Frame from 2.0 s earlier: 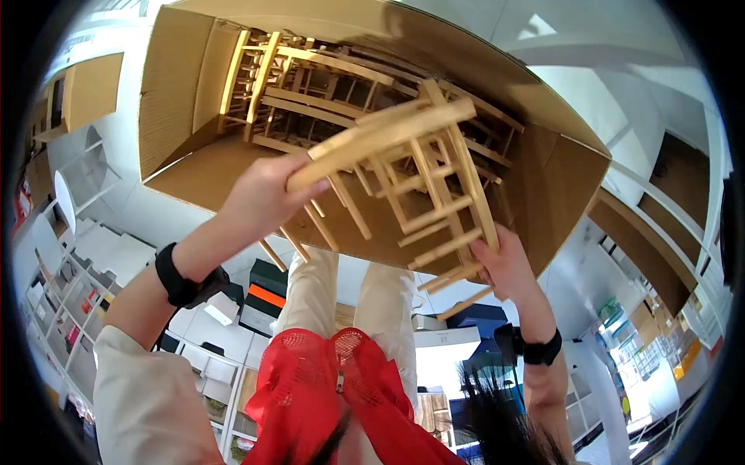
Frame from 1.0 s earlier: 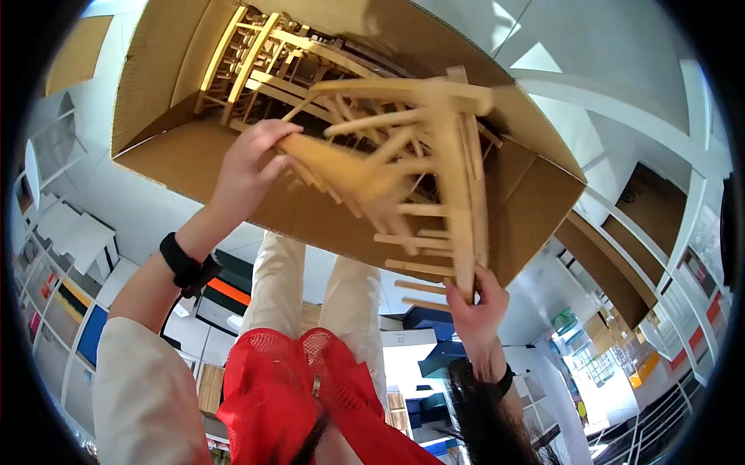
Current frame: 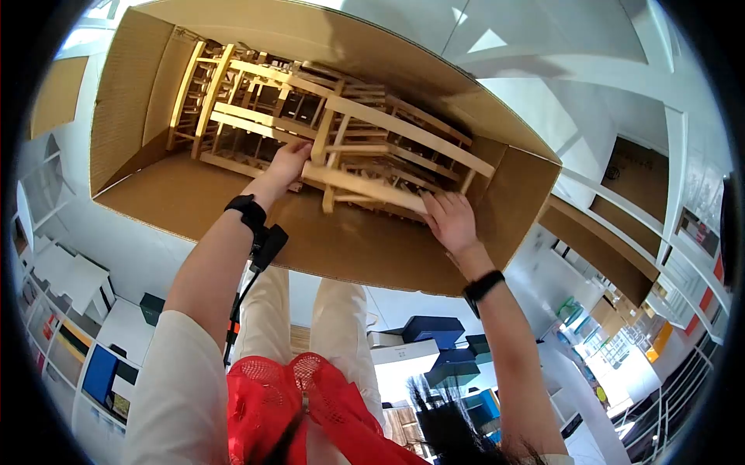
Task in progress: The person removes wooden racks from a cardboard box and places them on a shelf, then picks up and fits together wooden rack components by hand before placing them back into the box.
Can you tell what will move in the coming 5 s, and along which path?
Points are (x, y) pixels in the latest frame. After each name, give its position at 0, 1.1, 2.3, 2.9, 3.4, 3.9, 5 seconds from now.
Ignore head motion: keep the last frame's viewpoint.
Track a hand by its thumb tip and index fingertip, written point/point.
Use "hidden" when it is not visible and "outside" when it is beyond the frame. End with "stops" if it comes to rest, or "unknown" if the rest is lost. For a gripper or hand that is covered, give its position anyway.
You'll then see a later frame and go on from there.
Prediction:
interlocked wooden peg racks: (384, 157) (400, 149) (380, 205) (364, 138) (334, 112) (326, 115) (389, 116)
wooden peg rack: (268, 100) (268, 100) (268, 100) (269, 99) (269, 119) (272, 124) (235, 96)
left hand: (310, 145)/(311, 146) (347, 155)/(376, 134) (291, 174)/(289, 149) (243, 87)/(252, 66) (247, 106)/(255, 80) (245, 111)/(254, 90) (178, 98)/(181, 91)
right hand: (427, 214)/(424, 194) (413, 205)/(419, 176) (471, 296)/(447, 308) (417, 220)/(395, 226) (376, 168)/(360, 177) (384, 155)/(369, 157) (459, 228)/(441, 243)

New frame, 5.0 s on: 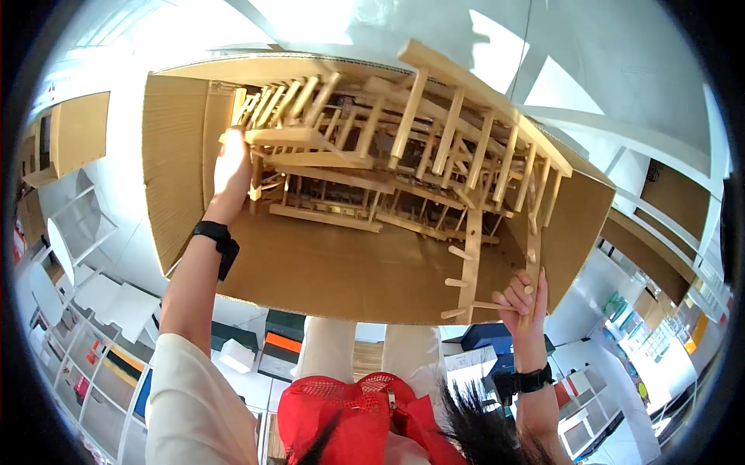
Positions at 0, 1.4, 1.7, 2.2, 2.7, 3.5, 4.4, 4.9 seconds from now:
interlocked wooden peg racks: (477, 163) (373, 162) (377, 163) (476, 205) (546, 234) (529, 240) (512, 228) (481, 241)
wooden peg rack: (300, 134) (305, 162) (302, 162) (316, 169) (371, 143) (360, 142) (353, 134) (353, 134)
left hand: (241, 143)/(242, 134) (247, 158)/(251, 141) (243, 157)/(249, 139) (244, 154)/(250, 133) (326, 125)/(339, 110) (317, 122)/(328, 107) (385, 178)/(387, 144) (458, 281)/(464, 260)
right hand: (542, 267)/(530, 284) (391, 212)/(400, 221) (401, 213)/(404, 217) (499, 278)/(497, 281) (547, 323)/(542, 325) (537, 324)/(533, 328) (531, 310)/(528, 316) (524, 315)/(530, 295)

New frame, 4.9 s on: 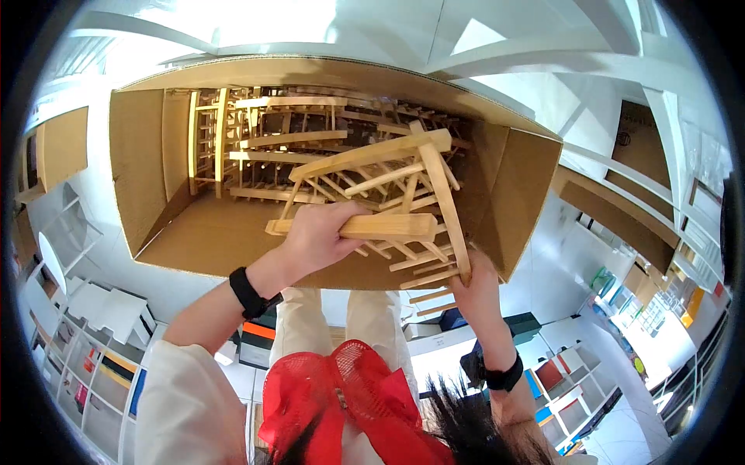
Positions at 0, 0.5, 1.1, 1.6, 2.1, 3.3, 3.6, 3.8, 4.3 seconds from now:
interlocked wooden peg racks: (390, 198) (393, 199) (413, 189) (398, 188) (385, 195) (421, 314) outside hidden hidden
left hand: (362, 237)/(364, 214) (379, 265)/(392, 226) (395, 232)/(398, 215) (398, 238)/(396, 225) (358, 241)/(358, 231) (149, 398)/(110, 357) unknown
right hand: (457, 277)/(462, 255) (435, 216)/(438, 210) (413, 214)/(429, 210) (414, 213)/(428, 199) (372, 226)/(392, 215) (517, 403)/(505, 392) outside unknown

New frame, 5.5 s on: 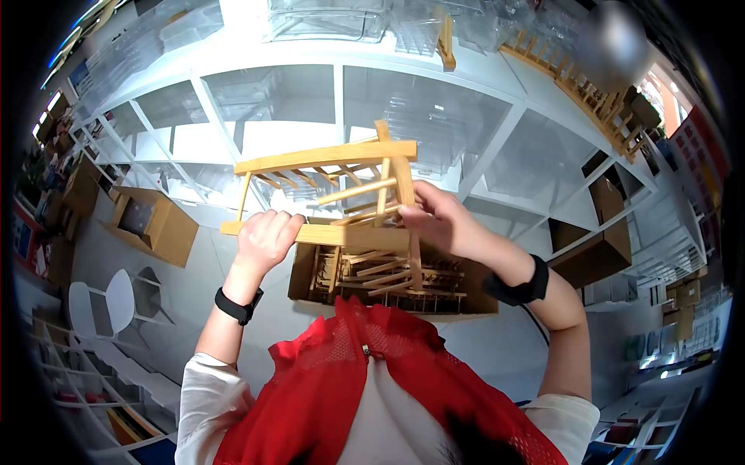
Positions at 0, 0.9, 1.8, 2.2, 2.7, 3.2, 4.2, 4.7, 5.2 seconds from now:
interlocked wooden peg racks: (343, 198) (373, 185) (405, 211) (376, 212) (369, 194) (370, 230) (367, 236) (367, 241) (362, 238)
left hand: (290, 225)/(296, 219) (307, 236)/(306, 214) (385, 283)/(360, 241) (310, 195)/(314, 184) (295, 167)/(310, 168) (347, 181)/(353, 187) (338, 189)/(343, 192) (347, 193)/(352, 193) (347, 192)/(350, 194)
right hand: (399, 215)/(395, 196) (399, 231)/(417, 210) (390, 288)/(405, 257) (429, 221)/(439, 192) (414, 231)/(426, 196) (367, 201)/(369, 176) (382, 193)/(386, 176) (379, 240)/(369, 184) (379, 237)/(367, 181)

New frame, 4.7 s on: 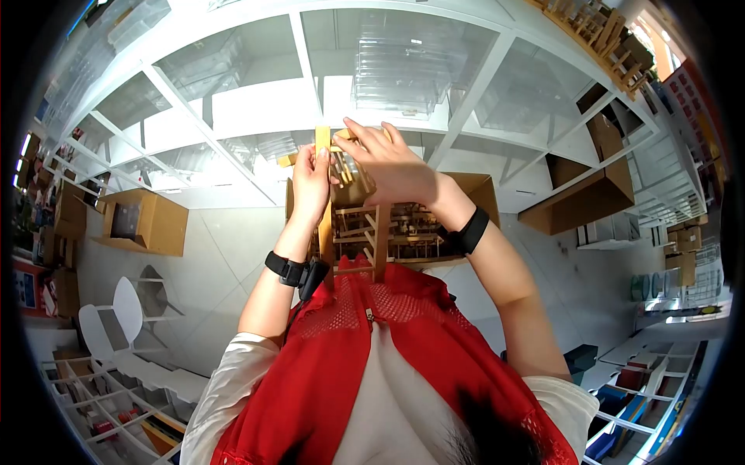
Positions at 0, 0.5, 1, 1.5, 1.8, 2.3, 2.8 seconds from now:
interlocked wooden peg racks: (352, 198) (346, 195) (343, 148) (369, 156) (373, 133) (384, 135) (380, 122)
left hand: (322, 148)/(328, 146) (322, 146)/(326, 148) (280, 123)/(296, 120) (294, 120)/(295, 111) (326, 147)/(315, 130) (347, 124)/(337, 122) (333, 127)/(323, 106)
right hand: (365, 194)/(343, 134) (365, 191)/(341, 130) (415, 125)/(416, 76) (419, 116)/(415, 108) (424, 111)/(424, 103) (430, 121)/(439, 118) (422, 119)/(428, 112)

